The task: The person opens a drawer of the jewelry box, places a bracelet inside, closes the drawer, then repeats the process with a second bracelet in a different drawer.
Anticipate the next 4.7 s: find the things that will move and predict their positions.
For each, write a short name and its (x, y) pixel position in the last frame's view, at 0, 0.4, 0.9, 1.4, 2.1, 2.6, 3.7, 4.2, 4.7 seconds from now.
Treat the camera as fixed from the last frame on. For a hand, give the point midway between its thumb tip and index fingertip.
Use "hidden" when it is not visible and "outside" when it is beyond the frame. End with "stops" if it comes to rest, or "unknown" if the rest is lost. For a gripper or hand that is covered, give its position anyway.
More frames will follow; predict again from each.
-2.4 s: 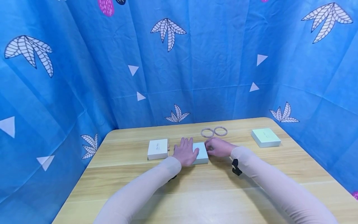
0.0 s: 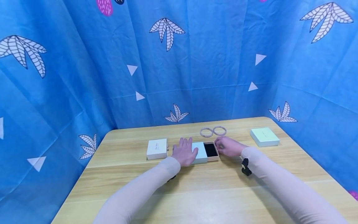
right hand: (217, 152) (217, 153) (217, 152) (217, 151) (213, 141) (209, 138) (202, 134) stops

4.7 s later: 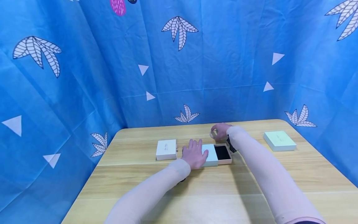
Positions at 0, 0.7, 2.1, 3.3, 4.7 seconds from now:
pale bangle bracelet: (215, 134) (215, 134) (220, 136) (221, 146) (219, 153)
right hand: (211, 136) (211, 135) (216, 137) (219, 149) (215, 157)

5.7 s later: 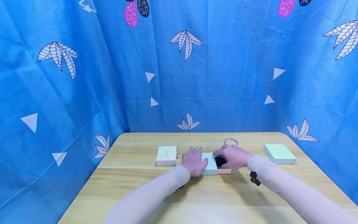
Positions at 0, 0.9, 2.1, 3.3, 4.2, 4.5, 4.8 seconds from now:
right hand: (216, 162) (223, 163) (224, 161) (223, 161) (218, 161) stops

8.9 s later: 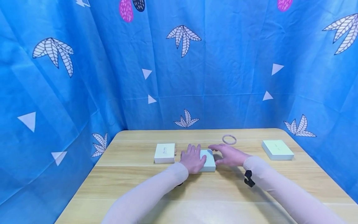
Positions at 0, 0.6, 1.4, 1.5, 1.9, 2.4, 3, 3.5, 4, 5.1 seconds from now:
light blue jewelry box with drawer: (208, 161) (208, 160) (207, 160) (208, 160) (206, 160) (205, 160) (204, 159) (204, 160) (198, 156) (187, 152)
left hand: (201, 150) (201, 150) (201, 150) (200, 150) (201, 151) (202, 156) (199, 159) (198, 158) (193, 155) (182, 150)
right hand: (209, 156) (209, 156) (210, 153) (210, 153) (208, 155) (208, 157) (207, 158) (206, 158) (201, 154) (189, 150)

